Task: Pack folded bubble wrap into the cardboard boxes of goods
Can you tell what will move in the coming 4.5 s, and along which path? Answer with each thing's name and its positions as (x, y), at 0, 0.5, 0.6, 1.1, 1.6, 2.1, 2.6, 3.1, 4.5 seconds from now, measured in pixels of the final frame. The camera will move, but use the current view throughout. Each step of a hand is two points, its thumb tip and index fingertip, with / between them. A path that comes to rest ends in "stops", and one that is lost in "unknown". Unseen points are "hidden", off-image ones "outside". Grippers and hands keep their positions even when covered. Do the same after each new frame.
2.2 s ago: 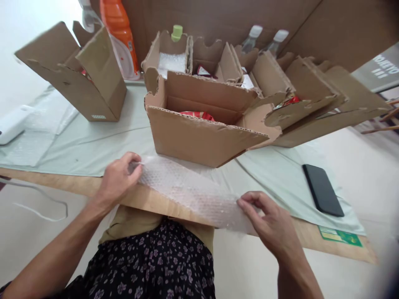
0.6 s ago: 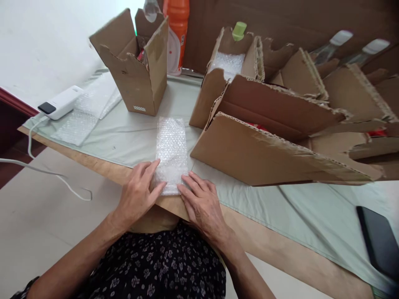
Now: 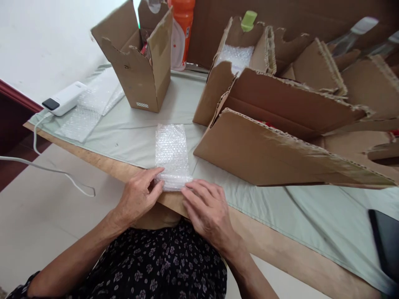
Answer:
bubble wrap strip: (173, 160) (171, 168) (171, 166) (169, 178) (165, 167) (195, 201) outside (300, 149) (302, 186)
cardboard box with red snack bags: (274, 137) (274, 137) (274, 137) (274, 137) (274, 137) (274, 137) (274, 137) (274, 137) (263, 178)
left hand: (161, 179)/(165, 170) (159, 188)/(166, 179) (161, 176)/(164, 167) (161, 188)/(166, 177) (152, 175)/(149, 159) (190, 201)/(188, 173) (231, 154)/(232, 93) (229, 159)/(226, 104) (200, 194)/(191, 161)
right hand: (189, 194)/(182, 188) (186, 190)/(179, 185) (190, 187)/(185, 177) (183, 189)/(177, 180) (180, 179)/(174, 169) (201, 222)/(211, 186) outside (309, 143)/(312, 151) (301, 235)/(292, 228)

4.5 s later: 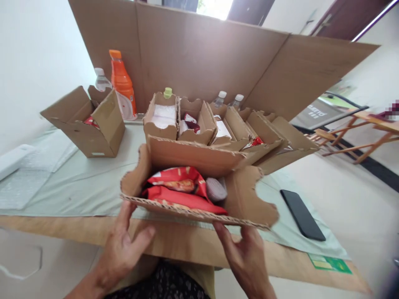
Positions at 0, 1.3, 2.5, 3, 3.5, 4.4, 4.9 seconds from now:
cardboard box with red snack bags: (190, 191) (123, 156) (127, 125) (123, 121) stops
cardboard box with mixed snack bags: (90, 123) (90, 123) (90, 123) (90, 123) (95, 117) (69, 167) (77, 166)
right hand: (220, 225)/(220, 223) (152, 186)/(147, 173) (143, 173)/(147, 151) (139, 179)/(138, 159) (126, 198)/(124, 181) (146, 192)/(141, 183) (109, 218)/(127, 184)

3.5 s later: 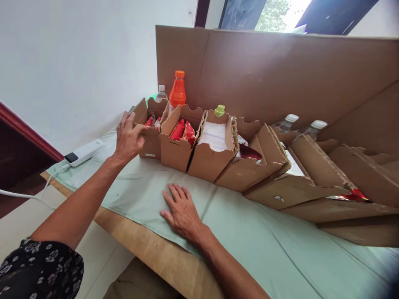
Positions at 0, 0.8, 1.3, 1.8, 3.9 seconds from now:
cardboard box with mixed snack bags: (150, 129) (133, 182) (136, 179) (216, 215) (246, 208)
bubble wrap strip: (90, 166) (90, 166) (90, 166) (90, 166) (117, 176)
left hand: (140, 138)/(146, 129) (124, 203)/(109, 182) unknown
right hand: (159, 213)/(160, 193) (185, 219)/(181, 206) (147, 237)/(170, 205) (232, 250)/(231, 237) unknown

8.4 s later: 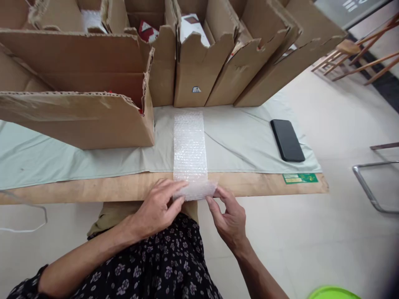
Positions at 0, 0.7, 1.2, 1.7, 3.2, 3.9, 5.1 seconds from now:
bubble wrap strip: (191, 158) (190, 155) (190, 158) (189, 156) (190, 159) (183, 172) hidden
left hand: (179, 195)/(189, 186) (180, 185)/(182, 166) (180, 185)/(188, 178) (179, 178)/(187, 168) (180, 161)/(181, 153) (185, 179)/(189, 167) (136, 177)/(135, 162)
right hand: (209, 196)/(208, 185) (203, 194)/(195, 187) (203, 192)/(202, 176) (200, 191)/(196, 183) (202, 182)/(200, 169) (198, 186)/(194, 176) unknown

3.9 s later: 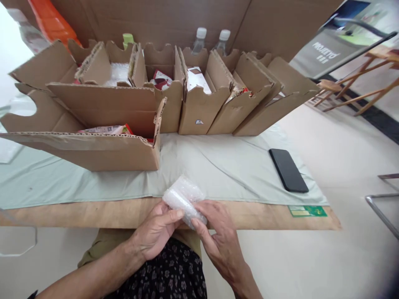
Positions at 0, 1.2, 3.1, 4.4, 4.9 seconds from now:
cardboard box with mixed snack bags: (97, 131) (97, 131) (162, 186) (6, 145) outside
bubble wrap strip: (185, 202) hidden (195, 165) (195, 165) hidden
left hand: (187, 210)/(190, 196) (138, 204)/(139, 190) (125, 208)/(119, 177) unknown

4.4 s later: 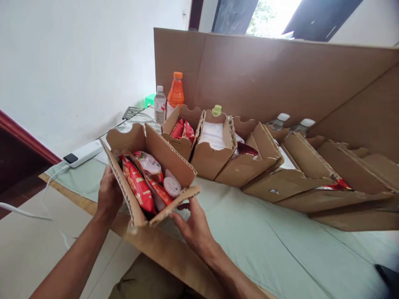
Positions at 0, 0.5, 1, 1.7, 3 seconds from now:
cardboard box with mixed snack bags: (150, 176) (140, 139) (146, 132) (151, 132) (150, 141)
right hand: (173, 212)/(176, 197) (150, 177)/(158, 157) (156, 184)/(158, 165) (154, 184)/(153, 165) (220, 259)/(227, 236)

